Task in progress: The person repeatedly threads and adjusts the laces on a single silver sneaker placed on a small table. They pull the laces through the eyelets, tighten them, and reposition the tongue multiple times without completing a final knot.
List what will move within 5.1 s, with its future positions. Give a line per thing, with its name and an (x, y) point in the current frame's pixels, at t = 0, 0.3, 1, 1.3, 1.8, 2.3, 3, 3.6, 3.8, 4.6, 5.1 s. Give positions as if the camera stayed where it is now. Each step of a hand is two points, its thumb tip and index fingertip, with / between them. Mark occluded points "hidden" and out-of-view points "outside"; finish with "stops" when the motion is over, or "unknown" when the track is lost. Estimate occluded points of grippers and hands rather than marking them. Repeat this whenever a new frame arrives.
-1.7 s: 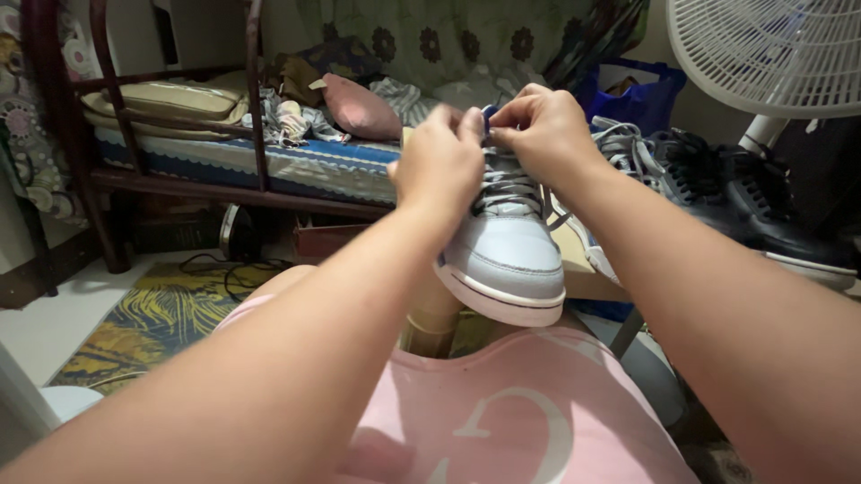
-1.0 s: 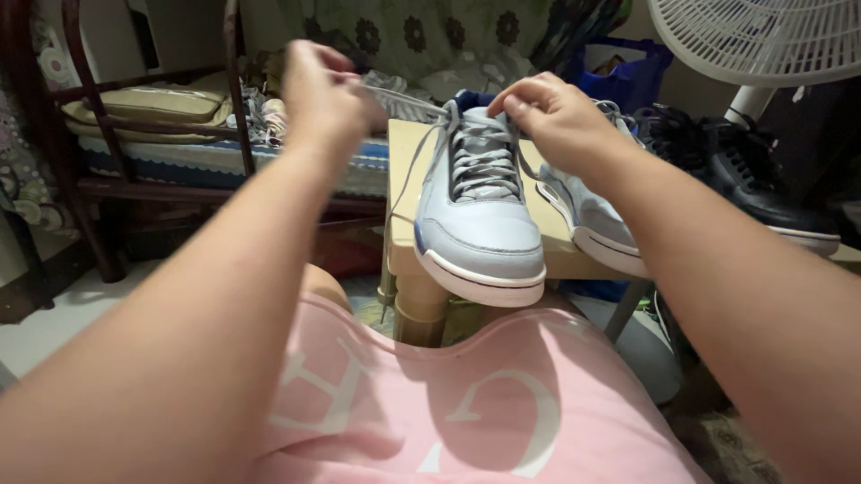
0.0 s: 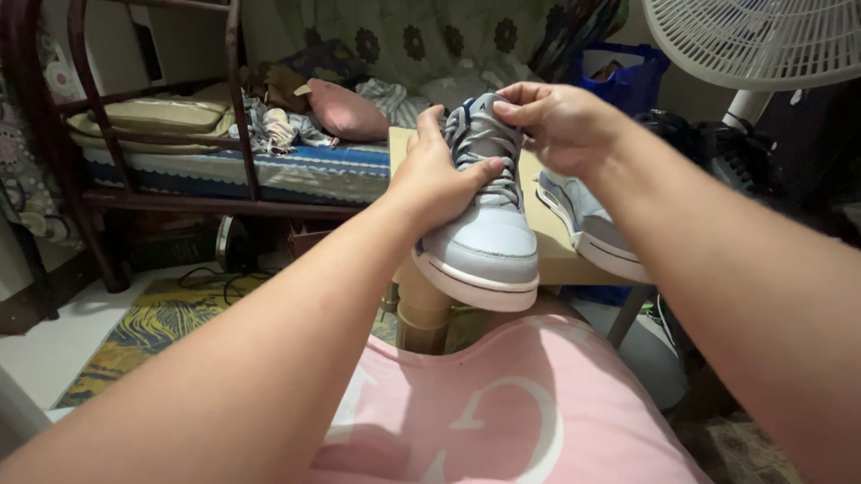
gray shoelace: (491, 159) (491, 159) (487, 161) (491, 165) (493, 166) (489, 148) (491, 166) (496, 174) (494, 176) (488, 176) (501, 170)
left hand: (501, 165)/(429, 102) (466, 139)/(433, 127) (438, 130)/(430, 130) (440, 144)/(432, 133) (397, 80)/(395, 82) unknown
right hand: (499, 105)/(493, 101) (498, 109)/(493, 104) (496, 100)/(498, 103) (472, 104)/(480, 103) (535, 65)/(524, 54) (480, 160)/(467, 157) (551, 170)/(539, 158) (544, 167)/(541, 142) (549, 168)/(541, 141) (704, 140)/(705, 137) (552, 146)/(555, 139)

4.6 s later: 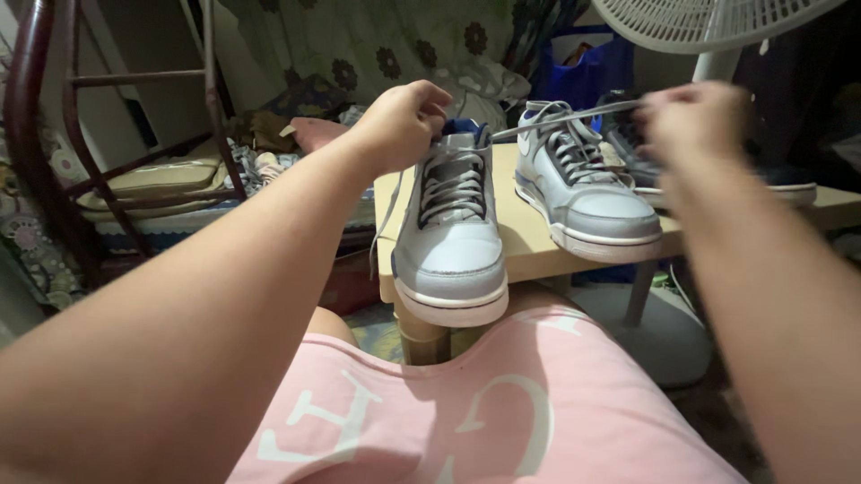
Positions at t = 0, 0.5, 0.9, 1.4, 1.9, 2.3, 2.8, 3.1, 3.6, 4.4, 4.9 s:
gray shoelace: (455, 181) (458, 177) (450, 177) (447, 172) (434, 165) (435, 174) (436, 168) (439, 170) (441, 160) (441, 173) (442, 160)
left hand: (441, 120)/(447, 97) (468, 127)/(458, 119) (455, 118)/(452, 125) (417, 171)/(406, 165) (408, 155)/(399, 150) (432, 61)/(448, 75) (436, 134)/(443, 118) (416, 110)/(433, 113) (343, 157)/(337, 155) (402, 157)/(396, 166) (438, 106)/(438, 111)
right hand: (647, 110)/(648, 107) (501, 144)/(503, 137) (515, 149)/(519, 155) (520, 102)/(511, 120) (477, 100)/(454, 79) (435, 135)/(415, 111) (462, 111)/(444, 93) (449, 115)/(438, 97) (554, 104)/(545, 85) (484, 151)/(485, 157) (478, 83)/(465, 96)

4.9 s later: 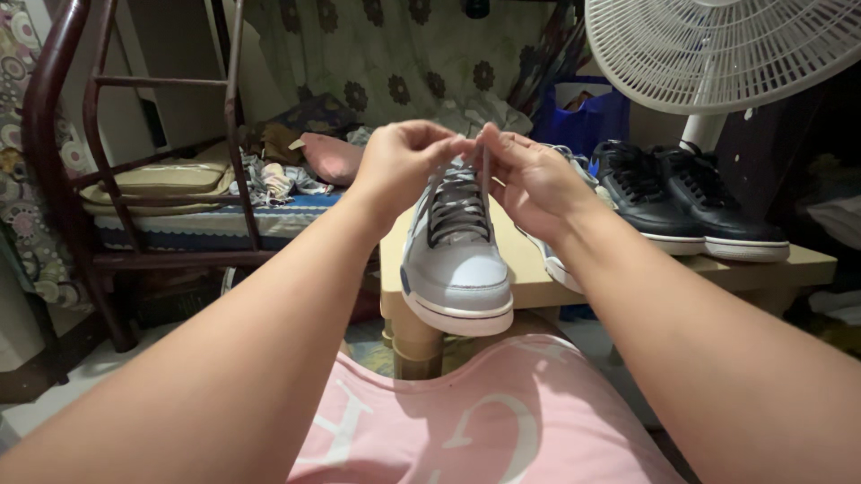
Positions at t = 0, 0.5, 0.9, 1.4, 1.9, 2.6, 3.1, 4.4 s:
left hand: (459, 144)/(458, 148) (456, 159)/(450, 140) (444, 160)/(438, 122) (440, 158)/(439, 137) (453, 157)/(458, 151) (420, 171)/(419, 163) (429, 141)/(442, 153) (411, 160)/(392, 150)
right hand: (496, 128)/(484, 138) (473, 155)/(470, 147) (472, 142)/(467, 140) (462, 167)/(464, 156) (459, 163)/(467, 156) (482, 171)/(495, 177) (485, 142)/(485, 152) (487, 169)/(495, 155)

